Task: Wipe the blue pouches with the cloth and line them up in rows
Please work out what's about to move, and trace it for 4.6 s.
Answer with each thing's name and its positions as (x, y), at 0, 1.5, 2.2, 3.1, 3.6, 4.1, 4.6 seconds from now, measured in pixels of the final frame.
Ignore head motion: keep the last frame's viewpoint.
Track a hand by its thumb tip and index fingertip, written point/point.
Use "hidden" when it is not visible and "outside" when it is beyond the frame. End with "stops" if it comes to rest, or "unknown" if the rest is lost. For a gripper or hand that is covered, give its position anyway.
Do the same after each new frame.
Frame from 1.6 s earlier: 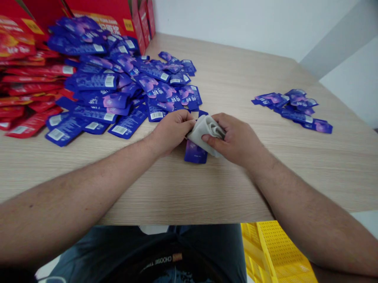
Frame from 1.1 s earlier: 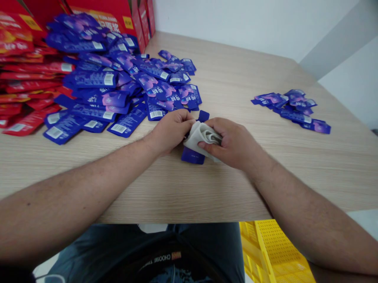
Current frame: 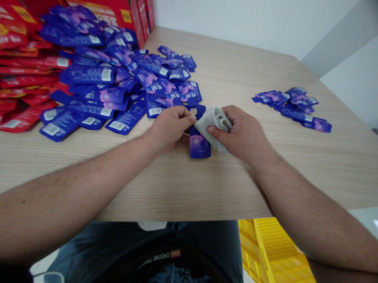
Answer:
folded light gray cloth: (213, 126) (205, 134) (208, 138) (211, 141) (213, 131) (211, 131) (217, 124)
blue pouch: (199, 135) (201, 131) (202, 127) (203, 128) (203, 141) (202, 139) (205, 138)
right hand: (210, 128)/(212, 121) (203, 141)/(203, 133) (206, 145)/(205, 138) (210, 144)/(209, 137) (210, 132)/(215, 127) (208, 134)/(212, 129) (213, 126)/(217, 123)

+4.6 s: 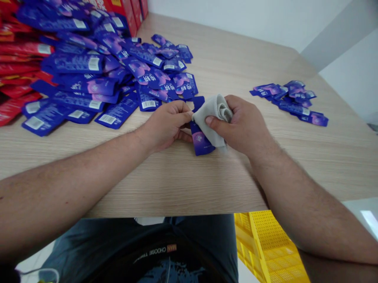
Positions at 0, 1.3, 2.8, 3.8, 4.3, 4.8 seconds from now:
folded light gray cloth: (213, 118) (213, 117) (208, 140) (210, 142) (225, 109) (218, 118)
blue pouch: (200, 132) (200, 134) (198, 116) (194, 119) (204, 142) (180, 122)
left hand: (195, 116)/(190, 116) (196, 118)/(190, 117) (189, 108)/(184, 109) (188, 108)/(182, 107) (201, 129)/(196, 129) (183, 102)/(188, 102)
right hand: (209, 119)/(214, 116) (208, 117)/(210, 110) (206, 144)/(207, 138) (208, 150)/(203, 141) (215, 110)/(220, 104) unknown

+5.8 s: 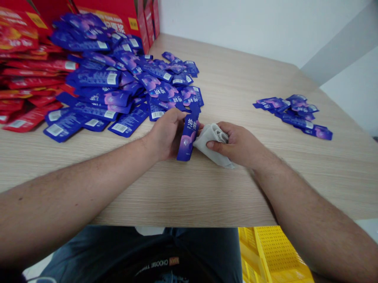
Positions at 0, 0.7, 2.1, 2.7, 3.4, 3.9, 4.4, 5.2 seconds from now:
folded light gray cloth: (211, 142) (234, 127) (201, 154) (218, 144) (239, 122) (232, 126) (229, 126) (276, 109)
blue pouch: (188, 134) (196, 142) hidden (205, 131) (201, 117) hidden hidden hidden
left hand: (193, 114)/(197, 119) (197, 126)/(194, 113) unknown
right hand: (207, 144)/(210, 140) (221, 124)/(224, 122) (203, 154)/(202, 147) (217, 147)/(215, 137) (233, 117)/(235, 117) (227, 123)/(230, 124) (225, 124)/(228, 124) (276, 105)/(277, 106)

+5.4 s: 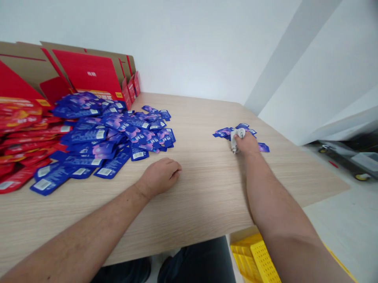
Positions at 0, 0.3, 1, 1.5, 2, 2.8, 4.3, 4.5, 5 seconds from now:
folded light gray cloth: (236, 138) (226, 145) (226, 152) (200, 189) (192, 200) (188, 177) (181, 178) (176, 180) (180, 173)
blue pouch: hidden hidden (218, 152) (190, 172) (184, 180) (176, 177) (158, 167) (166, 169) (169, 161)
left hand: (178, 171)/(179, 173) (178, 170)/(180, 172) (177, 169)/(181, 169) (179, 172)/(181, 163) (173, 167)/(177, 158) (172, 157)/(171, 164) (162, 145)/(162, 148) (167, 147)/(164, 151) (163, 148)/(164, 152)
right hand: (234, 136)/(239, 136) (223, 144)/(227, 143) (223, 150)/(224, 151) (196, 190)/(193, 184) (194, 207)/(190, 198) (182, 176)/(187, 173) (178, 171)/(174, 173) (172, 176)/(171, 176) (173, 173)/(173, 168)

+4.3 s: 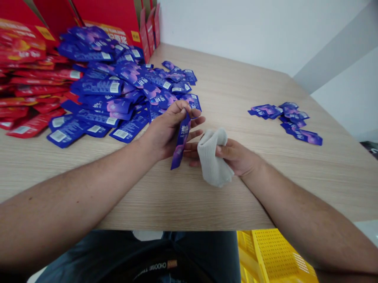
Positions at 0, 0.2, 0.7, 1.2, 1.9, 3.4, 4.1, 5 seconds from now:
folded light gray cloth: (213, 158) (207, 159) (207, 150) (220, 133) (207, 150) (220, 136) (220, 132) (259, 107)
blue pouch: (182, 138) (192, 142) (195, 133) (205, 160) (199, 153) (84, 70) hidden hidden
left hand: (191, 111)/(190, 115) (198, 115)/(193, 119) (190, 115)/(190, 121) (204, 138)/(201, 147) (198, 131)/(193, 137) (75, 69)/(72, 69) (141, 82)/(134, 74) (178, 114)/(183, 112)
right hand: (212, 149)/(201, 149) (205, 154)/(198, 153) (199, 149)/(198, 143) (213, 131)/(216, 129) (199, 158)/(207, 153) (216, 131)/(219, 131) (217, 129)/(220, 130) (257, 102)/(261, 105)

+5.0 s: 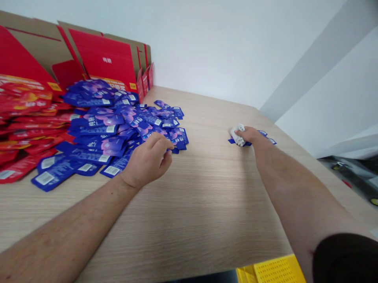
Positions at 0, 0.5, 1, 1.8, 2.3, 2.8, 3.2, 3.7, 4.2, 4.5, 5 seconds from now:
folded light gray cloth: (238, 135) (230, 147) (244, 174) (238, 207) (223, 208) (202, 200) (207, 173) (197, 178) stops
blue pouch: (233, 141) (228, 156) (234, 183) (219, 188) (209, 188) (192, 178) (191, 172) (185, 175) (190, 189) (186, 195) (188, 199)
blue pouch: hidden (242, 160) (257, 199) (251, 188) stops
left hand: (168, 151)/(173, 149) (168, 151)/(172, 149) (166, 149)/(171, 145) (172, 157)/(180, 153) (186, 166)/(190, 163) (188, 161)/(182, 169) (184, 156)/(179, 163) (183, 156)/(179, 163) (188, 165)/(181, 172) (188, 167)/(183, 175) (186, 172)/(186, 177)
right hand: (236, 132)/(239, 134) (227, 144)/(229, 147) (241, 169)/(243, 172) (229, 200)/(232, 202) (216, 201)/(220, 201) (195, 192)/(198, 190) (195, 174)/(200, 172) (189, 174)/(192, 173) (193, 178)/(196, 174) (193, 177)/(197, 174) (194, 175)/(198, 172)

